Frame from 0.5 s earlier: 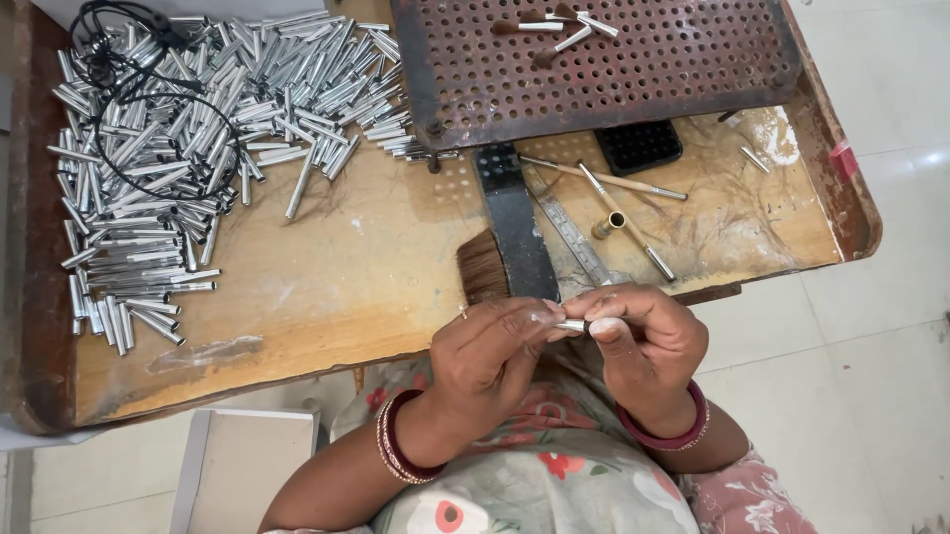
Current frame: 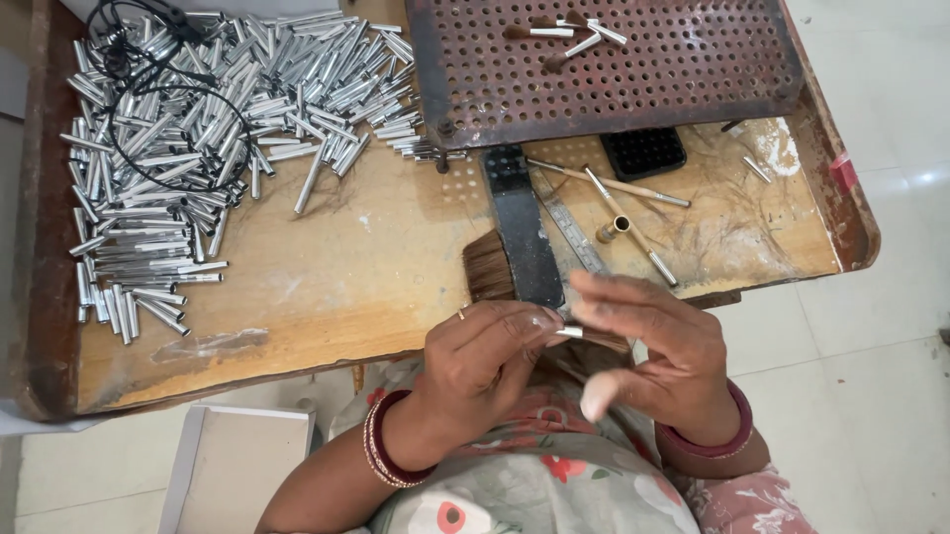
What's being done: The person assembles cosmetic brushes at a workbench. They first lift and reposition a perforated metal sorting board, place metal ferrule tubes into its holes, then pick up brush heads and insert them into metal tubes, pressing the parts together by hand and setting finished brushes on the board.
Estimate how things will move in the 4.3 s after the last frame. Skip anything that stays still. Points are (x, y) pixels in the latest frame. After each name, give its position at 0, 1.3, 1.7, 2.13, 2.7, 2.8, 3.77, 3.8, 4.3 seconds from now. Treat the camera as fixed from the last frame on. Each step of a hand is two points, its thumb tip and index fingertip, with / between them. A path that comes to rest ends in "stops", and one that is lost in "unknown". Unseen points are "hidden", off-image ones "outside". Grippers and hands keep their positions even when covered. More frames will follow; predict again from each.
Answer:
silver ferrule with brown bristles: (568, 331) (503, 281) (481, 276) (492, 282) (578, 343) (573, 344) (557, 334) (560, 334) (647, 317)
wooden pusher stick with metal ends: (631, 227) (641, 214) (568, 318) (581, 292) (637, 229) stops
left hand: (541, 333)/(547, 320) (501, 291)/(495, 285) (482, 286)/(478, 281) (497, 290)/(489, 284) (556, 345)/(555, 326) (544, 336)/(545, 328) (562, 345)/(565, 347) (562, 345)/(570, 345) (598, 397)/(592, 363)
right hand: (574, 364)/(592, 310) (651, 226)/(669, 218) (589, 327)/(601, 316) (613, 289)/(622, 277) (579, 361)/(594, 331) (580, 363)/(592, 333) (562, 372)/(572, 367) (565, 377)/(576, 365) (659, 331)/(660, 321)

